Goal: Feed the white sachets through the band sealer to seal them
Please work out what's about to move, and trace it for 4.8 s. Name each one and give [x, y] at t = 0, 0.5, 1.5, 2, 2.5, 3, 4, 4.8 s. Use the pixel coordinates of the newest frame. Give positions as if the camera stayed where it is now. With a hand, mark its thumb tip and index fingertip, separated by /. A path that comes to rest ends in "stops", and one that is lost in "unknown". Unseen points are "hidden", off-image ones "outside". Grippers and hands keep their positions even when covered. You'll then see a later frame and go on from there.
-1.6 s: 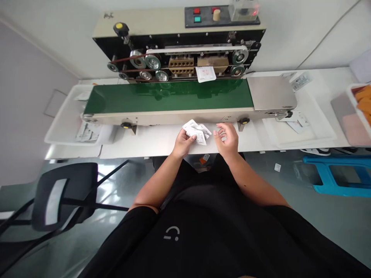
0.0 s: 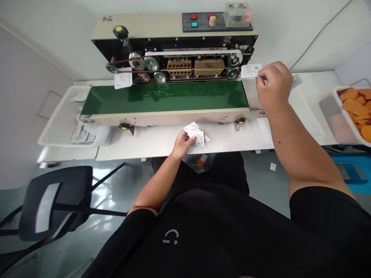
small bunch of white sachets: [197, 134] [196, 134] [196, 133] [192, 132] [192, 132] [192, 132] [200, 141] [200, 141]
white sachet: [251, 71] [223, 73] [177, 77] [177, 77] [177, 77] [177, 77] hidden hidden
white sachet: hidden hidden hidden [240, 102] [245, 73] [216, 77] stops
white sachet: hidden hidden hidden hidden hidden hidden [229, 118] [231, 75]
left hand: [195, 137]/[193, 130] [195, 138]/[193, 130] [197, 137]/[194, 128] [192, 135]/[190, 127] [192, 135]/[189, 127] [192, 136]/[190, 128] [199, 140]/[199, 135] [198, 140]/[197, 137]
right hand: [260, 79]/[257, 80] [230, 82]/[232, 79] [201, 141]/[203, 141] [247, 107]/[246, 114] [253, 80]/[250, 79] [222, 105]/[223, 105] [233, 120]/[235, 118] [238, 85]/[236, 77]

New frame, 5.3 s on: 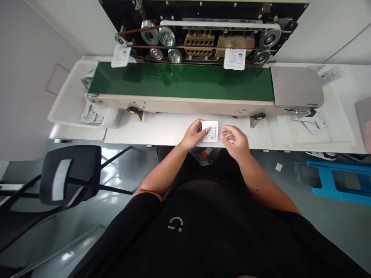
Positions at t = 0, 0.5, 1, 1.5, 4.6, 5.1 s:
small bunch of white sachets: [210, 131] [211, 138] [278, 77] [274, 55] hidden hidden
left hand: [209, 130]/[206, 127] [212, 140]/[209, 138] [207, 132]/[207, 128] [207, 132]/[208, 129] [209, 127]/[205, 126] [209, 129]/[206, 127]
right hand: [219, 138]/[220, 129] [216, 139]/[211, 137] [293, 89]/[291, 92] [281, 66]/[279, 66] [326, 105]/[332, 100] unknown

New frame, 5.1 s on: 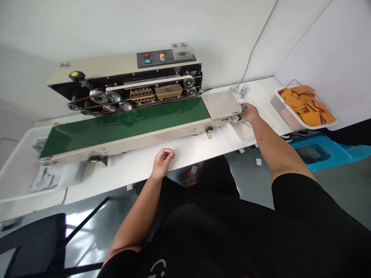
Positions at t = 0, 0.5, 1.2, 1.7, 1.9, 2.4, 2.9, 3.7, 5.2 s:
bunch of white sachets: [253, 102] [250, 103] [233, 124] [178, 145] [178, 145] [181, 148] [176, 147] [171, 149] [171, 153]
white sachet: hidden hidden hidden hidden hidden [176, 144] [185, 128] [178, 99] [99, 120]
left hand: [173, 154]/[172, 153] [173, 155]/[171, 154] [178, 156]/[177, 153] [177, 150]/[175, 145] [176, 150]/[175, 145] [180, 150]/[178, 146] [175, 150]/[174, 146] [169, 153]/[168, 147] [170, 155]/[170, 149]

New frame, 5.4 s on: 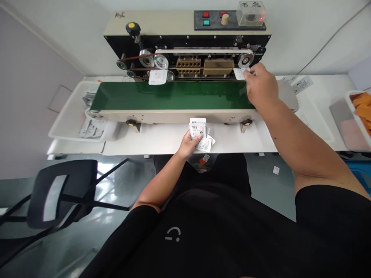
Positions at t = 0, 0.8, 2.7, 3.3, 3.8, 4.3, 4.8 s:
bunch of white sachets: [200, 134] [203, 136] [204, 136] [206, 146] [204, 142] stops
white sachet: [241, 73] [203, 77] [203, 77] hidden hidden hidden hidden
white sachet: hidden [197, 137] [154, 88] stops
white sachet: hidden hidden [202, 129] [204, 133] [245, 98] [256, 81] [236, 76]
left hand: [201, 136]/[200, 130] [204, 138]/[202, 132] [205, 139]/[204, 133] [208, 144]/[207, 135] [205, 139]/[203, 135] stops
right hand: [247, 81]/[245, 75] [205, 134]/[209, 129] unknown

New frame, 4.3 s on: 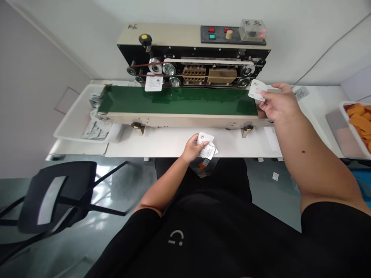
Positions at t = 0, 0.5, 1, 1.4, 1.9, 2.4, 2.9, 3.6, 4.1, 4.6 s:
bunch of white sachets: [206, 145] [206, 145] [208, 151] [207, 151] [207, 152] [207, 152] [207, 151] [208, 141] [203, 138] [204, 139]
white sachet: [257, 90] [238, 85] [218, 83] [218, 83] [218, 83] [218, 83] [218, 83] [218, 83] hidden hidden
white sachet: [205, 139] [205, 139] [206, 140] [226, 128] [235, 128] [260, 93] [240, 84] [210, 84] stops
white sachet: hidden hidden hidden hidden hidden hidden hidden [215, 139] [225, 131] [260, 86]
left hand: [208, 142]/[205, 139] [207, 142]/[204, 140] [210, 145]/[206, 141] [209, 145]/[206, 141] [209, 144]/[205, 141] [208, 144]/[205, 142] [208, 143]/[205, 141] [210, 144]/[205, 138] [203, 139]/[197, 139] [204, 139]/[198, 139]
right hand: [260, 96]/[271, 87] [250, 80]/[258, 81] [212, 139]/[212, 141] [233, 123]/[234, 127] [239, 127]/[233, 128] [261, 97]/[262, 100] [249, 80]/[247, 84] [215, 139]/[216, 142] [229, 131]/[224, 133] [261, 91]/[261, 87]

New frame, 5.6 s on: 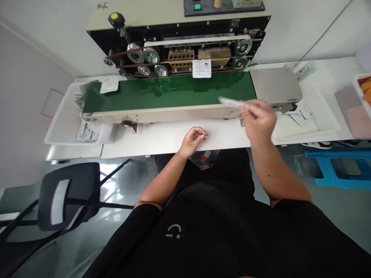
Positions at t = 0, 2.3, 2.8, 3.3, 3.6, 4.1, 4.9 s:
bunch of white sachets: [232, 103] [159, 30] [159, 30] [159, 30] [159, 30] hidden hidden
bunch of white sachets: hidden hidden hidden [313, 75] [341, 85] [208, 136] [203, 133]
right hand: [239, 108]/[234, 108] [283, 88]/[291, 81] [288, 84]/[293, 81] [320, 79]/[319, 74] [339, 87]/[358, 71] [207, 137]/[211, 128] [237, 120]/[240, 121]

